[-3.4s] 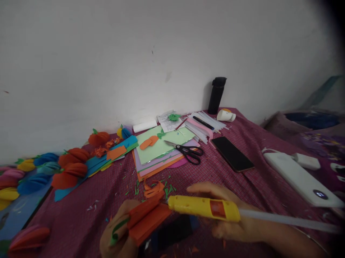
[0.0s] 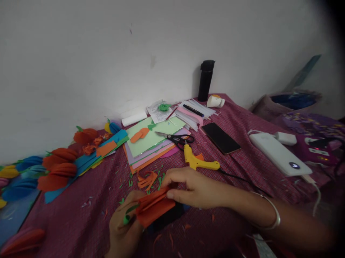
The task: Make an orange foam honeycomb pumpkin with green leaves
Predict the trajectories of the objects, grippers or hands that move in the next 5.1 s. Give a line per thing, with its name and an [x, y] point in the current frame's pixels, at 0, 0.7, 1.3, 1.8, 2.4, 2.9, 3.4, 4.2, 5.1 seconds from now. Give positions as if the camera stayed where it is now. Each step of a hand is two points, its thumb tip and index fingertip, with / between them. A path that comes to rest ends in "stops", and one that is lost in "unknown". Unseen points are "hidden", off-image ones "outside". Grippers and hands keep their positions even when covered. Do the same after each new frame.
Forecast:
yellow hot glue gun: [196, 161] [196, 161] [196, 161] [196, 161] [196, 161] [196, 161] [191, 159] [210, 205] [209, 211]
folded orange foam pumpkin with green stem: [153, 208] [157, 207] [155, 206] [156, 207] [160, 209] [161, 211] [157, 204] [154, 216] [151, 217]
right hand: [166, 196]/[162, 194] [171, 198]/[169, 208] [168, 220]/[164, 210] [167, 216]/[165, 210] [169, 198]/[162, 193] [169, 199]/[159, 180] [204, 166]/[190, 155] [234, 243]/[188, 187] [217, 243]/[189, 193]

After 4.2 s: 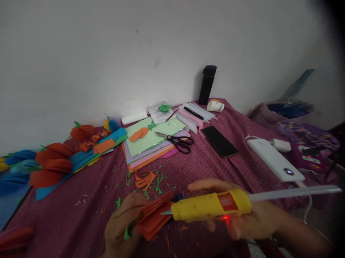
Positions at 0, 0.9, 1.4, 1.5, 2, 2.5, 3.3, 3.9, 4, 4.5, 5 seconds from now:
yellow hot glue gun: [211, 206] [208, 212] [228, 206] [227, 213] [212, 211] [200, 221] [206, 213] [202, 227] [202, 230] [214, 206] [214, 221]
folded orange foam pumpkin with green stem: [153, 216] [150, 217] [151, 213] [151, 212] [153, 212] [155, 215] [155, 211] [155, 208] [155, 208] [150, 204] [151, 202]
right hand: [235, 243]/[189, 188] [215, 244]/[189, 194] [238, 243]/[203, 189] [246, 254]/[201, 199] [226, 249]/[192, 199] outside/[179, 207] [209, 245]/[186, 196] outside/[176, 210] outside/[175, 210] [214, 235]/[194, 189] outside/[190, 201]

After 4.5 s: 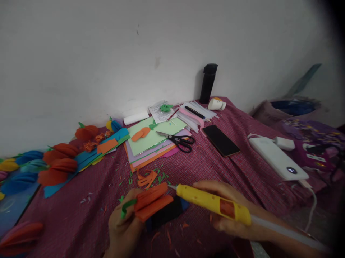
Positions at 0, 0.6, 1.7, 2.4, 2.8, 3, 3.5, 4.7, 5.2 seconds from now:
yellow hot glue gun: [213, 204] [213, 217] [202, 221] [208, 216] [198, 228] [201, 225] [202, 226] [203, 222] [210, 210]
folded orange foam pumpkin with green stem: [151, 201] [152, 199] [156, 205] [151, 207] [155, 209] [155, 211] [157, 206] [158, 206] [152, 200]
left hand: [149, 206]/[155, 202] [149, 204]/[156, 201] [155, 210]/[159, 207] [150, 210]/[155, 208] [153, 211]/[155, 215] [151, 210]/[155, 215] [154, 208]/[157, 212] [156, 208]/[159, 211] [151, 204]/[155, 203]
right hand: [213, 232]/[194, 187] [219, 257]/[190, 199] [203, 255]/[181, 202] [207, 243]/[189, 196] outside/[177, 211] outside/[179, 207] outside/[180, 208] [205, 253]/[183, 203] [212, 243]/[191, 195]

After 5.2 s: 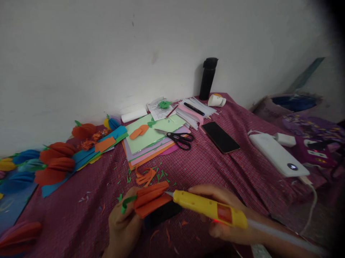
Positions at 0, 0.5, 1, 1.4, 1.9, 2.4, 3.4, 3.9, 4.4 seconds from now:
yellow hot glue gun: [210, 209] [211, 213] [212, 213] [211, 215] [210, 214] [211, 216] [204, 213] stops
left hand: [149, 203]/[153, 202] [147, 203]/[151, 199] [153, 203]/[157, 196] [150, 204]/[156, 199] [150, 205]/[155, 200] [151, 204]/[157, 198] [151, 207]/[157, 207] stops
right hand: [211, 242]/[190, 193] [215, 251]/[188, 193] [218, 255]/[188, 194] outside/[187, 196] outside/[188, 195] outside/[186, 196] [200, 242]/[183, 195] [198, 245]/[181, 199] [199, 245]/[181, 197]

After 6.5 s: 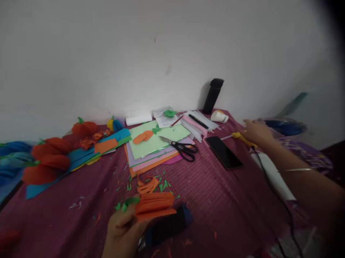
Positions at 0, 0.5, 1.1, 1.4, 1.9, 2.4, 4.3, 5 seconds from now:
folded orange foam pumpkin with green stem: [153, 206] [154, 214] [161, 205] [162, 207] [153, 224] [153, 203] hidden hidden
left hand: [148, 217]/[152, 217] [146, 220]/[155, 219] [155, 213]/[162, 217] [159, 215]/[165, 217] [149, 215]/[155, 206] [146, 197]/[156, 200] unknown
right hand: [231, 125]/[236, 123] [157, 233]/[148, 204] [165, 210]/[164, 207] [165, 209]/[170, 209] [164, 212]/[154, 192] [161, 208]/[160, 195] [159, 149]/[159, 150] [157, 131]/[157, 129]

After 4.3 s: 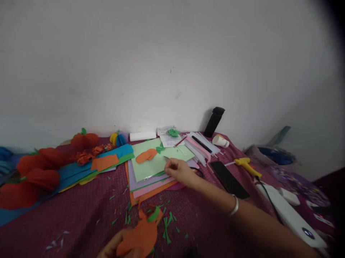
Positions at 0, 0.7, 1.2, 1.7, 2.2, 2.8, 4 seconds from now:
folded orange foam pumpkin with green stem: hidden hidden [128, 223] [139, 235] [153, 242] [145, 227] hidden
right hand: [166, 172]/[166, 173] [161, 150]/[161, 148] [163, 154]/[160, 151] [142, 227]/[142, 240] [156, 249]/[157, 242] [152, 240]/[155, 238] [164, 149]/[162, 149]

